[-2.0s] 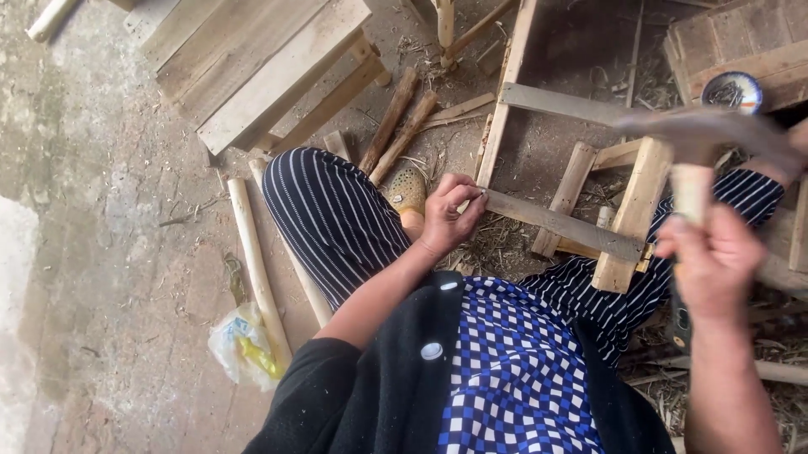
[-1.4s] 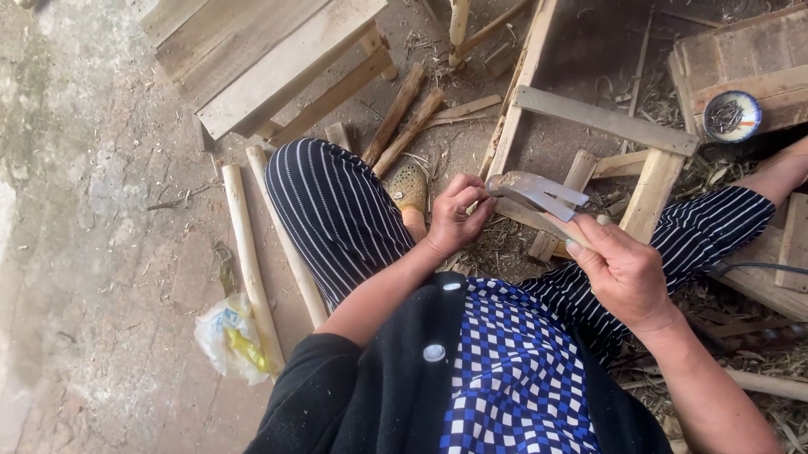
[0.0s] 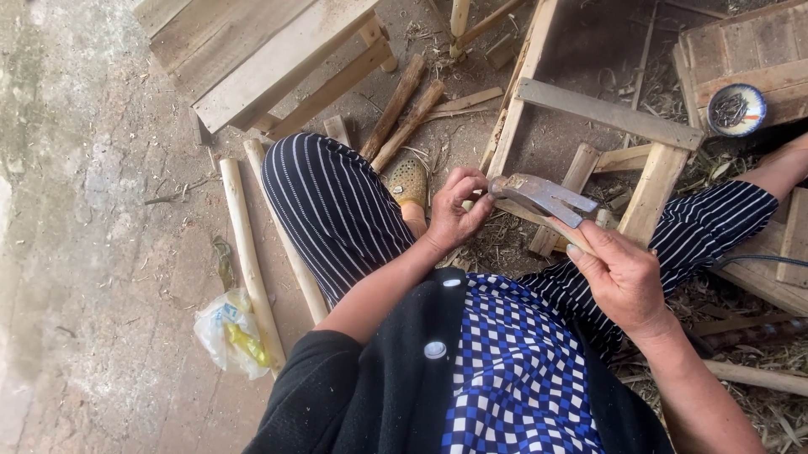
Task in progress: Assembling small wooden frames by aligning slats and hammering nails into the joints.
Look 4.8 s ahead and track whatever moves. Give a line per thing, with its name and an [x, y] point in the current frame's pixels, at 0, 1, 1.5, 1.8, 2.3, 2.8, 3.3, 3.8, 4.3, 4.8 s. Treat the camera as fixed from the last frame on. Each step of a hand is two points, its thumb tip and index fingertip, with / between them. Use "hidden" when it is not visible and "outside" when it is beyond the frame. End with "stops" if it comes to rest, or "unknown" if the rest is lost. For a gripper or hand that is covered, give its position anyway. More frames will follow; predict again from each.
claw hammer with wooden handle: [562, 217] [573, 218] [582, 210] [566, 215] [557, 215] [568, 220] [576, 225] [553, 214] [552, 215] [569, 218]
left hand: [495, 195]/[490, 191] [494, 197]/[491, 196] [487, 194]/[492, 183] [492, 197]/[493, 186] [496, 197]/[494, 191] [495, 197]/[496, 193] [487, 196]/[495, 186] [486, 197]/[483, 166] [485, 197]/[484, 177] [487, 196]/[484, 184]
right hand: [574, 249]/[575, 222] [582, 242]/[579, 217] [591, 242]/[593, 207] [580, 246]/[581, 216] [573, 238]/[571, 212] [579, 245]/[578, 222] [584, 252]/[590, 225] [569, 239]/[570, 217] [568, 238]/[565, 218] [577, 243]/[579, 224]

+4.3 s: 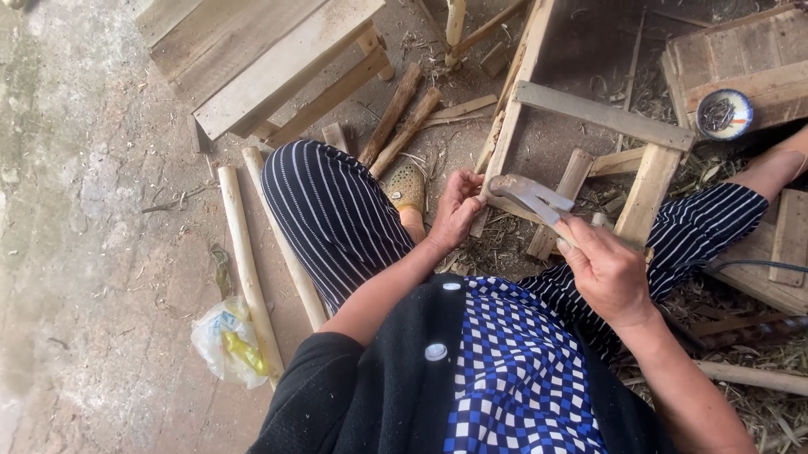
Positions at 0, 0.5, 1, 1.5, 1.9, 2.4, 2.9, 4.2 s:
claw hammer with wooden handle: [548, 214] [565, 216] [561, 218] [551, 218] [571, 229] [583, 234] [586, 233] [559, 218]
right hand: [564, 236]/[562, 217] [573, 240]/[575, 222] [569, 243]/[573, 224] [563, 246]/[566, 224] [579, 251]/[580, 237] [583, 247]/[594, 229] [586, 256]/[593, 243] [560, 250]/[563, 230]

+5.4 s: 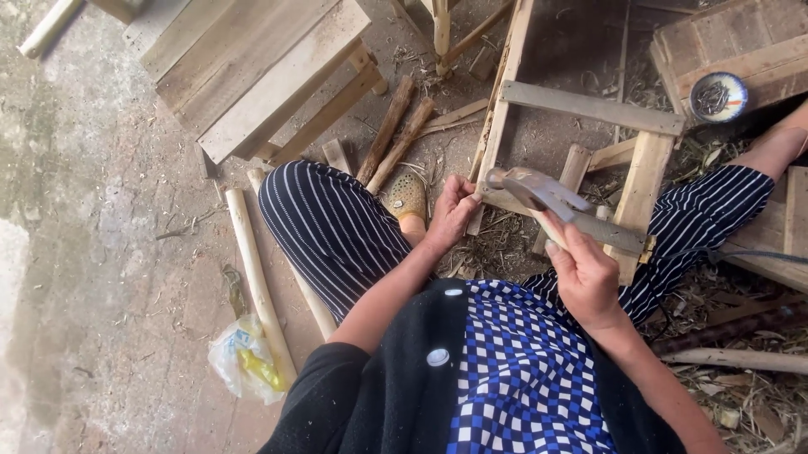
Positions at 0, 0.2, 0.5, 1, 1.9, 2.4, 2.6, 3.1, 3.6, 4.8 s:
claw hammer with wooden handle: [543, 208] [576, 226] [534, 211] [531, 212] [559, 215] [556, 237] [540, 213] [534, 221] [544, 222] [531, 210]
left hand: [479, 195]/[475, 190] [479, 194]/[475, 189] [478, 194]/[476, 190] [477, 193]/[475, 190] [484, 197]/[476, 170] [488, 202]/[483, 150] [489, 203]/[486, 152] [500, 211]/[488, 156] stops
right hand: [552, 241]/[551, 216] [568, 254]/[573, 229] [542, 240]/[546, 220] [539, 243]/[542, 222] [563, 251]/[564, 230] [563, 274]/[566, 251] [546, 247]/[548, 224] [541, 251]/[544, 226] [549, 252]/[550, 241] [538, 241]/[544, 216]

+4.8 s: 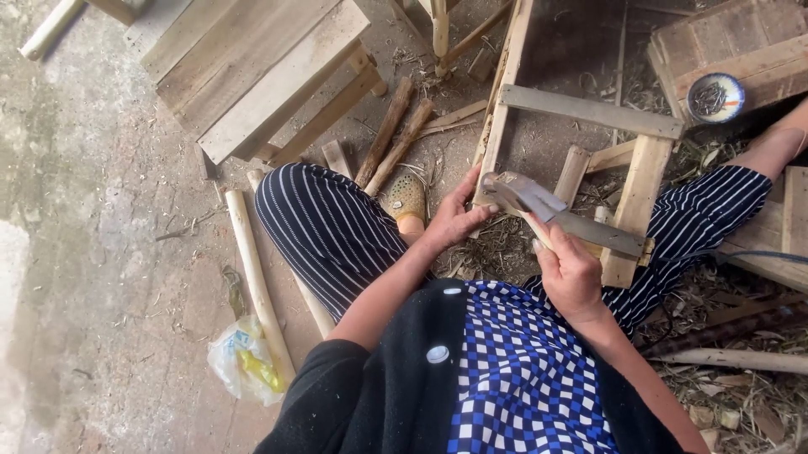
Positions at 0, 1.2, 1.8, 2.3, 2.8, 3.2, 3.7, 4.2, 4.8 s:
claw hammer with wooden handle: [529, 211] [560, 224] [548, 233] [546, 231] [549, 222] [541, 232] [526, 217] [527, 227] [522, 242]
left hand: [501, 213]/[484, 160] [505, 208]/[490, 175] [489, 203]/[476, 181] [502, 134]/[469, 91] [498, 128]/[495, 98] [503, 130]/[496, 95] [502, 131]/[494, 96] [501, 133]/[492, 102] [496, 135]/[496, 103]
right hand: [536, 241]/[542, 216] [565, 260]/[570, 238] [554, 267]/[558, 245] [548, 264]/[552, 240] [559, 260]/[561, 226] [546, 263]/[549, 241] [536, 249]/[541, 219] [534, 259]/[541, 229] [533, 268]/[534, 235]

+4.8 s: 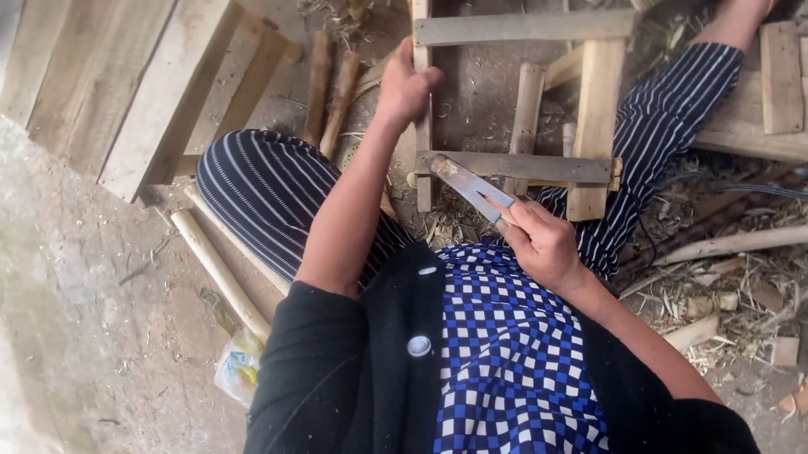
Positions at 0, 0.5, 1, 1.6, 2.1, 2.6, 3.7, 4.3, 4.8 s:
claw hammer with wooden handle: [486, 202] [552, 167] [497, 206] [500, 190] [477, 182] [657, 113] [683, 204] hidden hidden
left hand: [433, 81]/[424, 40] [428, 77]/[414, 34] [433, 79]/[422, 38] [427, 80]/[423, 44] [431, 80]/[425, 42] [427, 81]/[418, 39] [397, 112]/[403, 114] [421, 188]/[419, 173] [409, 184]/[408, 181]
right hand: [505, 224]/[497, 192] [555, 204]/[558, 172] [514, 223]/[514, 191] [508, 218]/[510, 193] [491, 208]/[488, 186] [635, 161]/[653, 125] [671, 222]/[676, 208] [620, 26]/outside [565, 70]/[595, 9]

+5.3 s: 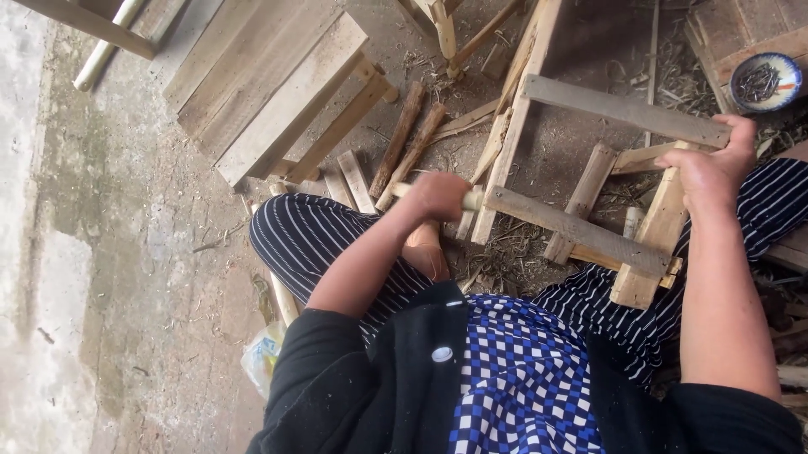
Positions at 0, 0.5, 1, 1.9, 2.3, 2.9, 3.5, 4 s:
wooden slat frame: [593, 166] [587, 171] [571, 181] [598, 122] [565, 164] [544, 169] [542, 175] [549, 178]
short pale wooden stick: [439, 195] [422, 179] [363, 138] stops
left hand: [450, 207]/[454, 211] [426, 160]/[420, 151] [529, 74]/[504, 79] [517, 66]/[512, 2] [498, 126]/[474, 78] [475, 147]/[472, 140] [478, 146]/[474, 137] [491, 155]/[479, 137]
right hand: [666, 163]/[713, 117] [658, 161]/[703, 114] [721, 107]/[679, 129] [713, 137]/[731, 107] [636, 164]/[650, 147] [614, 163]/[645, 128] [613, 174]/[645, 143] [632, 162]/[661, 144]

